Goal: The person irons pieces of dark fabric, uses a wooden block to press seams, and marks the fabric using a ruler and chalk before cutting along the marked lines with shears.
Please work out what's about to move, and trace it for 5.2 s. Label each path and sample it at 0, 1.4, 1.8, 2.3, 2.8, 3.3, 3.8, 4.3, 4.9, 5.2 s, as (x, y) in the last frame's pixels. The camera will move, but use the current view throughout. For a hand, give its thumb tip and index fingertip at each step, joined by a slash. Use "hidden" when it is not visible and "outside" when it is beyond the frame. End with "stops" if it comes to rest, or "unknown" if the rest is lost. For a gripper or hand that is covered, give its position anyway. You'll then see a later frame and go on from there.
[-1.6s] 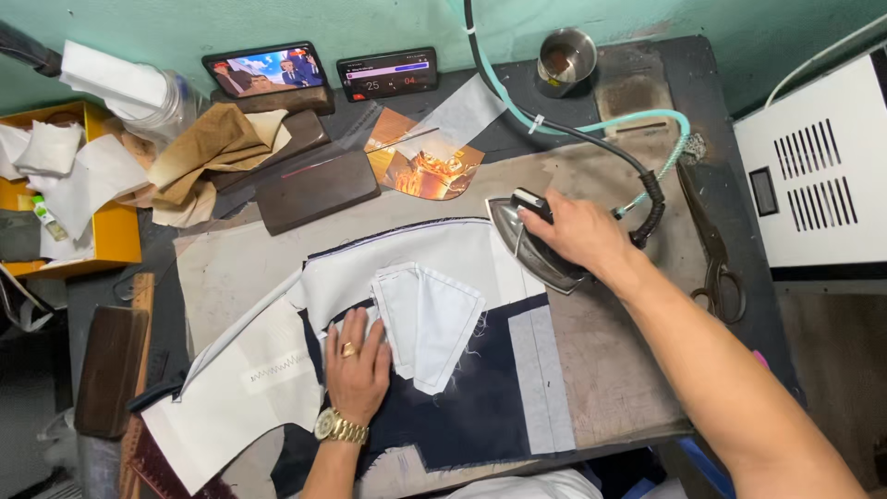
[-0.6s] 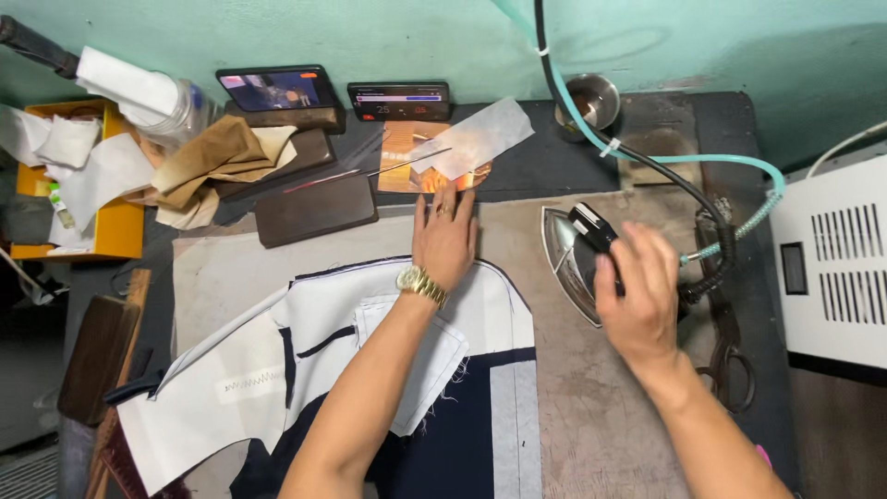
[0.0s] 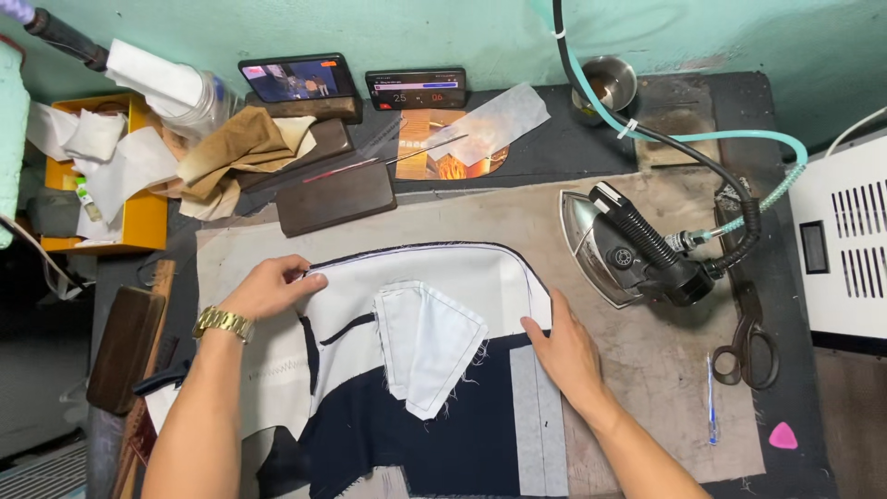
steam iron with black handle: (626, 249) (626, 249) (582, 319) (545, 299) (502, 274) (488, 269) (468, 261) (406, 247) (400, 252) (496, 287)
navy jacket panel with white interfacing and pocket: (388, 371) (384, 364) (382, 368) (376, 363) stops
left hand: (325, 279)/(315, 280) (489, 315)/(492, 283) (386, 262)/(378, 246) (384, 254)/(366, 254) (351, 246)/(346, 247) (362, 242)/(357, 247) (357, 246)/(345, 246) (325, 249)/(318, 249) (309, 250)/(310, 251) (320, 259)/(310, 249)
right hand: (524, 319)/(553, 293) (597, 249)/(613, 226) (564, 311)/(585, 299) (514, 293)/(547, 292) (472, 275)/(506, 272) (456, 271)/(491, 268) (435, 264)/(471, 258) (368, 253)/(403, 239) (361, 247)/(400, 236) (471, 279)/(515, 281)

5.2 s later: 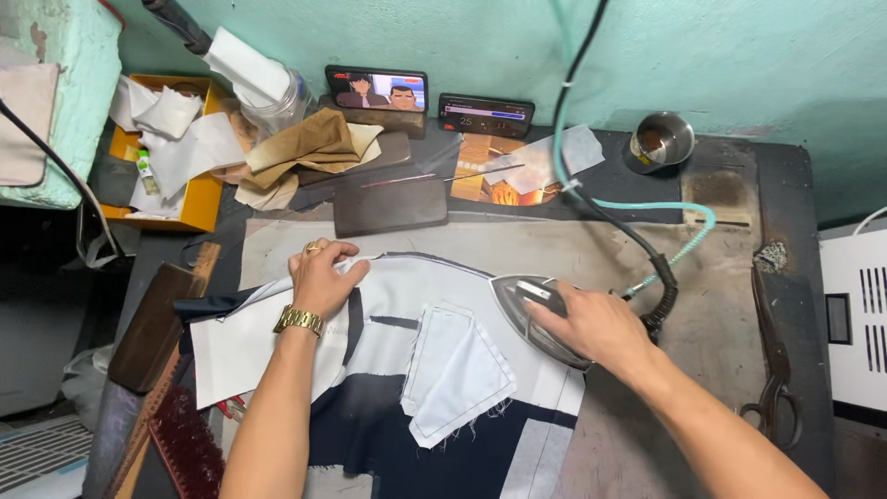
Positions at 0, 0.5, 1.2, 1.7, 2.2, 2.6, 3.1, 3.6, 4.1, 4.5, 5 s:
steam iron with black handle: (552, 319) (495, 285) (521, 301) (474, 269) (560, 323) (479, 272) (570, 312) (621, 357) (593, 350) (584, 348) (652, 345)
dark wooden pressing block: (391, 205) (391, 205) (391, 205) (391, 205) (391, 205) (395, 204) (410, 205) (478, 265) (475, 259) (466, 262) (466, 262)
left hand: (366, 266)/(357, 255) (369, 261)/(360, 257) (395, 256)/(390, 257) (391, 253)/(385, 253) (296, 310)/(302, 301) (383, 230)/(382, 192) (393, 245)/(404, 198) (456, 288)/(477, 253) (453, 283)/(470, 247) (470, 402)/(463, 364) (464, 400)/(470, 387)
right hand: (530, 308)/(567, 315) (465, 278)/(503, 278) (491, 297)/(526, 297) (435, 262)/(467, 260) (539, 326)/(574, 324) (440, 272)/(471, 264) (544, 290)/(576, 304) (614, 320)/(624, 324) (565, 342)/(587, 339) (557, 340)/(582, 332) (630, 319)/(646, 285)

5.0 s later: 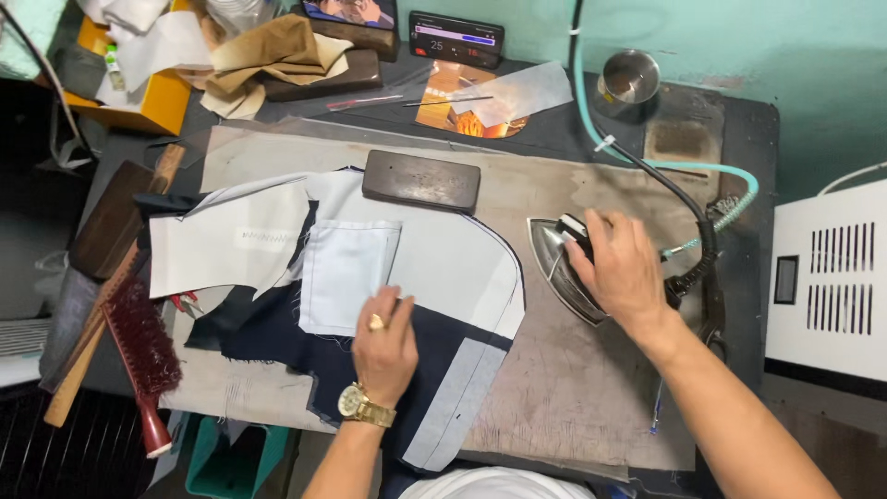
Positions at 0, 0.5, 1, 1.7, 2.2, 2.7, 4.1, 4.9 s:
steam iron with black handle: (585, 268) (596, 264) (485, 274) (509, 274) (549, 289) (554, 288) (527, 316) (487, 350)
left hand: (407, 312)/(413, 299) (408, 330)/(391, 294) (377, 350)/(363, 322) (371, 354)/(366, 334) (463, 405)/(466, 378) (438, 409)/(445, 399) (409, 405)/(414, 391) (419, 424)/(401, 400)
right hand: (570, 244)/(587, 212) (545, 260)/(556, 234) (462, 266)/(500, 266) (486, 272)/(527, 267) (536, 277)/(572, 277) (546, 263)/(558, 267) (506, 300)/(524, 302) (470, 362)/(495, 344)

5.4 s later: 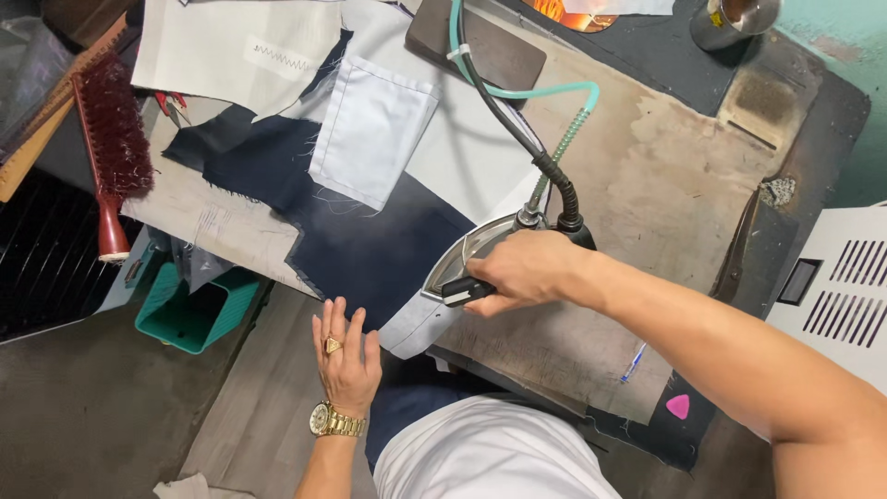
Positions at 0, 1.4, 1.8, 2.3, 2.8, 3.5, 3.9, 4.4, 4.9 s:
steam iron with black handle: (492, 266) (520, 257) (530, 247) (518, 245) (488, 239) (488, 238) (495, 228) (579, 330) (582, 327)
dark wooden pressing block: (475, 50) (475, 50) (492, 59) (489, 36) (336, 143) (292, 202) (362, 170) (487, 233) (475, 227)
left hand: (372, 329)/(361, 310) (429, 115)/(442, 97) (480, 87)/(518, 33) (461, 67)/(506, 21) (332, 184)/(327, 119) (295, 236)/(282, 183) (353, 207)/(357, 153) (468, 250)/(500, 229) (439, 246)/(457, 234)
right hand: (470, 311)/(495, 276) (541, 215)/(544, 239) (554, 208)/(554, 237) (524, 211)/(529, 236) (454, 245)/(491, 245) (454, 229)/(492, 239) (471, 196)/(502, 211) (604, 301)/(600, 327) (610, 293)/(608, 318)

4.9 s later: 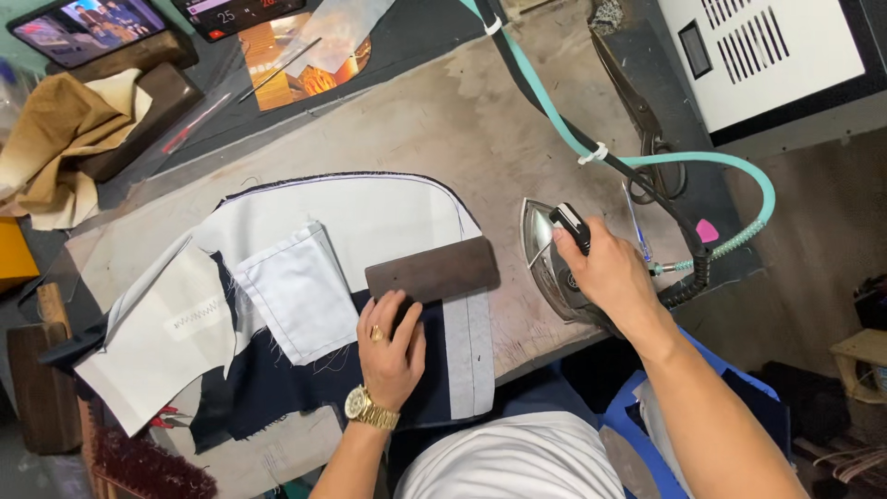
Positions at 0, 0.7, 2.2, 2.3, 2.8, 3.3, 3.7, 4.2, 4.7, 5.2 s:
steam iron with black handle: (571, 263) (410, 212) (408, 183) (443, 171) (522, 144) (527, 144) (527, 144) (527, 144) (527, 144) (495, 161)
navy jacket panel with white interfacing and pocket: (298, 308) (298, 308) (298, 308) (298, 308) (298, 308) (298, 308) (303, 310) (265, 268) (243, 258) (247, 278)
dark wooden pressing block: (432, 273) (432, 273) (432, 273) (432, 273) (432, 273) (422, 275) (546, 263) (506, 251) (506, 251) (543, 278)
left hand: (419, 322)/(421, 304) (369, 374)/(355, 363) (369, 373)/(355, 362) (369, 373)/(354, 362) (371, 371)/(361, 361) (239, 303)/(225, 288) (191, 260)/(181, 234) (134, 231)/(121, 226) (355, 333)/(356, 314) (579, 273)/(587, 254)
right hand: (561, 230)/(580, 241) (372, 229)/(396, 205) (375, 180)/(403, 160) (412, 163)/(439, 146) (496, 115)/(509, 110) (427, 300)/(420, 268) (519, 272)/(529, 244) (385, 148)/(383, 126) (501, 176)/(506, 163) (465, 158)/(487, 146)

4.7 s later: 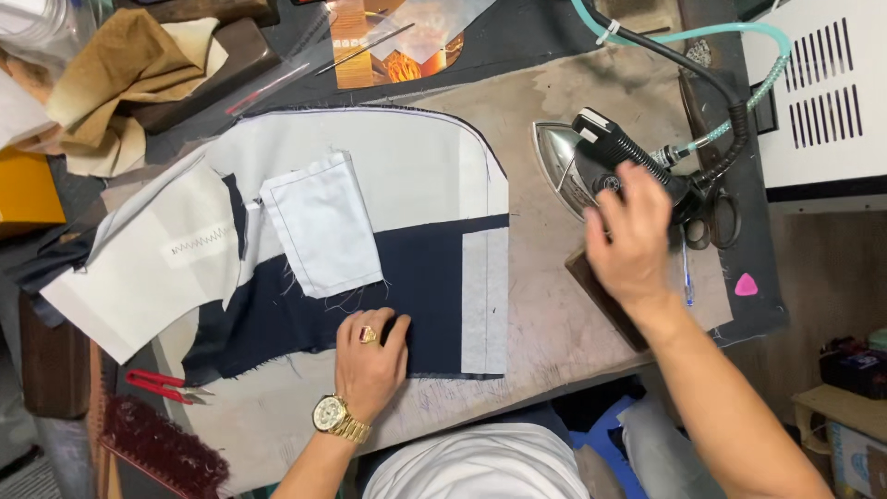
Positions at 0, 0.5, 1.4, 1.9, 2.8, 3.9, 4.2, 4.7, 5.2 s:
steam iron with black handle: (607, 169) (581, 189) (472, 370) (576, 393) (507, 356) (520, 379) (586, 347) (630, 154) (632, 149)
dark wooden pressing block: (610, 299) (645, 320) outside (421, 364) (335, 425) (337, 420) (464, 327) (611, 326) (611, 326)
left hand: (401, 335)/(406, 317) (631, 310)/(643, 293) outside/(407, 477) (430, 364)/(403, 336) (358, 423)/(318, 430) (365, 432)/(322, 424) (489, 344)/(449, 331) (559, 306)/(544, 286) (196, 164)/(190, 151)
right hand: (588, 206)/(598, 195) (559, 182)/(575, 172) (453, 430)/(473, 385) (570, 398)/(572, 367) (500, 410)/(523, 370) (507, 441)/(528, 399) (579, 389)/(605, 359) (620, 112)/(629, 133) (521, 173)/(523, 158)

